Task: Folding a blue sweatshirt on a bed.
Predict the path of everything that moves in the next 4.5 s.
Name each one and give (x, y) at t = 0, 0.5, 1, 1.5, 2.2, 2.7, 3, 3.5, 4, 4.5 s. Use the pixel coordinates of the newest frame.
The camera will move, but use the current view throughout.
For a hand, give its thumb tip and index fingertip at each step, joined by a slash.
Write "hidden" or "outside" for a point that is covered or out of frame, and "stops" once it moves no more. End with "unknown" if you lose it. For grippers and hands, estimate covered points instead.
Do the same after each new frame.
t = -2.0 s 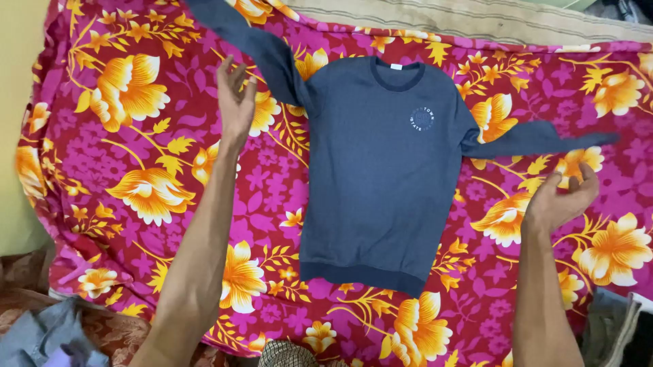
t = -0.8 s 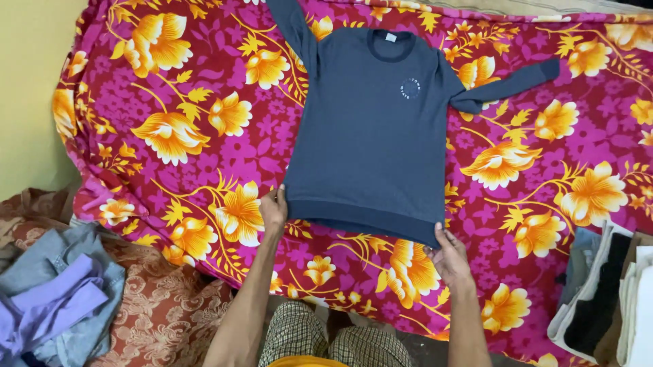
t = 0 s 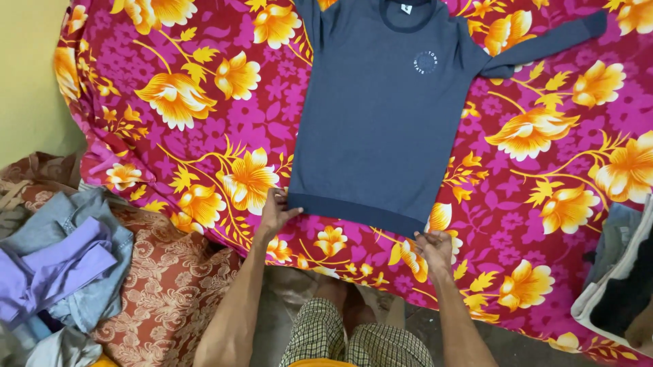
blue sweatshirt: (377, 112) (378, 113) (376, 115) (378, 115) (371, 143) (372, 134) stops
left hand: (299, 208)/(285, 194) (290, 198)/(289, 192) (270, 209)/(281, 201) (279, 199)/(275, 193) (268, 229)/(269, 233) (272, 226)/(262, 219) (346, 192)/(343, 172) (304, 186)/(290, 162) (347, 192)/(346, 169) (303, 171)/(293, 152)
right hand: (417, 236)/(431, 231) (417, 232)/(424, 224) (436, 241)/(429, 230) (431, 231)/(435, 227) (424, 273)/(422, 273) (423, 245)/(428, 245) (379, 195)/(384, 180) (405, 215)/(436, 201) (367, 197)/(375, 175) (412, 190)/(415, 182)

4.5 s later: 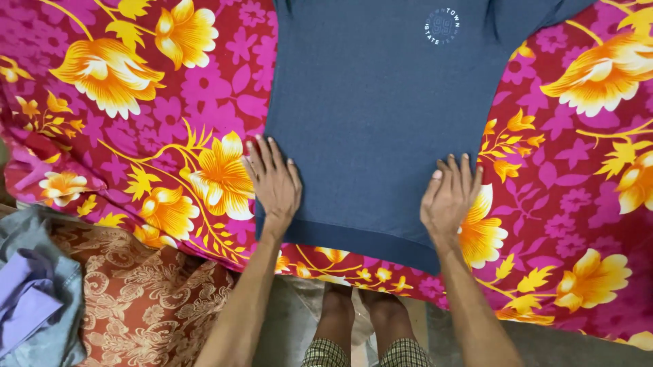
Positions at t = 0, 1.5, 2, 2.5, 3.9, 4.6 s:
left hand: (292, 160)/(275, 136) (274, 206)/(267, 178) (319, 132)/(309, 100) (341, 98)/(341, 62) outside (407, 52)/(405, 15)
right hand: (439, 174)/(442, 160) (445, 229)/(458, 227) (428, 153)/(464, 128) (399, 109)/(414, 74) outside (427, 17)/outside

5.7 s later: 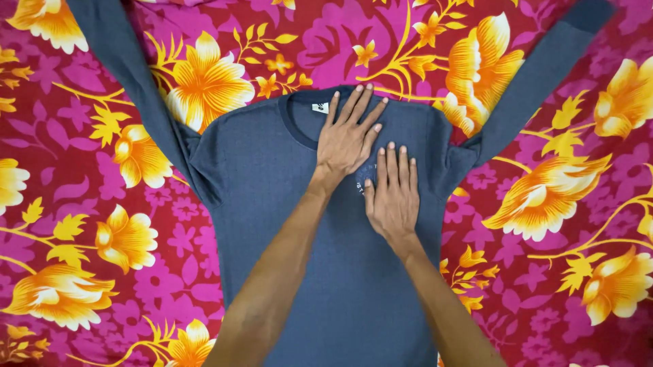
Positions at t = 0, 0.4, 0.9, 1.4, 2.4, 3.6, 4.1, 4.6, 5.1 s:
blue sweatshirt: (326, 253) (326, 253) (326, 253) (326, 253) (333, 258) (315, 285) (317, 298) (308, 270) (311, 271)
left hand: (379, 128)/(386, 100) (388, 127)/(388, 92) (394, 180)/(397, 144) (430, 184)/(424, 127) (474, 205)/(464, 204) (456, 322)/(447, 282) (490, 342)/(472, 314) (467, 334)/(462, 314) (413, 305)/(411, 303)
right hand: (366, 185)/(383, 153) (386, 103)/(405, 68) (384, 201)/(399, 176) (517, 133)/(518, 128) (504, 247)/(491, 239) (498, 352)/(510, 331) outside/(554, 360) (503, 332)/(493, 309) outside

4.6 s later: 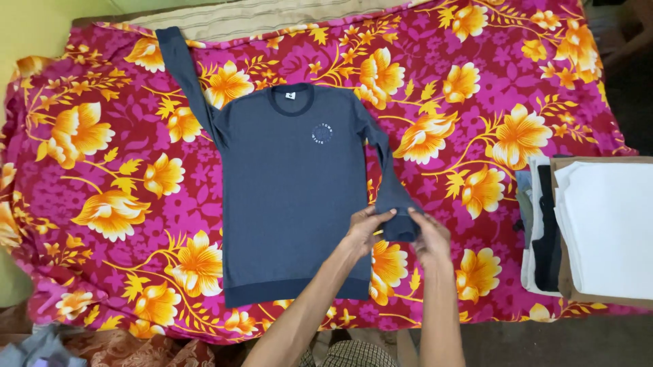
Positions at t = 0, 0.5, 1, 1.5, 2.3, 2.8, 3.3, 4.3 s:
blue sweatshirt: (296, 194) (297, 192) (297, 187) (300, 181) (298, 176) (304, 180) (309, 187) (311, 166)
left hand: (393, 212)/(393, 208) (360, 199)/(364, 212) (324, 227)/(339, 238) (346, 263)/(340, 261) (347, 272)/(340, 270) (341, 223)/(337, 224) (365, 161)/(382, 154) (374, 137)/(378, 134)
right hand: (416, 208)/(417, 210) (361, 225)/(364, 209) (364, 232)/(369, 235) (365, 270)/(364, 270) (374, 278)/(372, 282) (380, 270)/(383, 272) (381, 276)/(390, 277) (381, 272)/(390, 292)

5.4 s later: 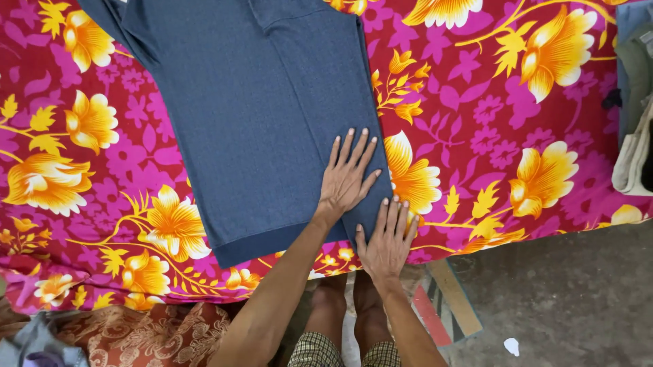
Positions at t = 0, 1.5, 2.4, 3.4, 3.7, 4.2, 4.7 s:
left hand: (379, 172)/(375, 138) (315, 75)/(299, 45) (312, 21)/outside (332, 49)/(324, 5) (323, 24)/outside (322, 12)/outside (340, 53)/(336, 16)
right hand: (361, 224)/(388, 200) (337, 69)/(354, 39) (286, 55)/(299, 16) (303, 51)/(312, 11) (310, 84)/(339, 56) (325, 65)/(342, 40) (351, 158)/(389, 144)

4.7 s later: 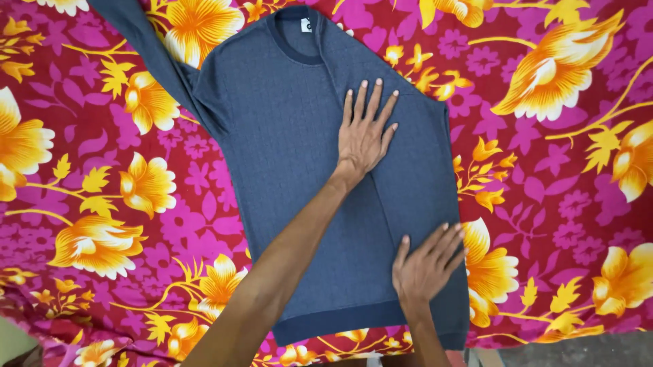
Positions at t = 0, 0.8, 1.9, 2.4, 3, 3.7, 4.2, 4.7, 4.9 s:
blue sweatshirt: (342, 171) (342, 171) (337, 194) (335, 181) stops
left hand: (397, 127)/(397, 93) (428, 299)/(408, 269) (426, 317)/(428, 321) (419, 308)/(405, 313) (421, 302)/(415, 266) (398, 290)/(395, 266) (298, 230)/(289, 210) (198, 173)/(191, 164) (178, 145)/(177, 141)
right hand: (407, 237)/(448, 225) (432, 311)/(471, 293) (458, 319)/(461, 321) (449, 312)/(455, 308) (438, 259)/(446, 242) (412, 269)/(434, 241) (320, 212)/(328, 184) (267, 149)/(269, 124) (260, 137)/(265, 110)

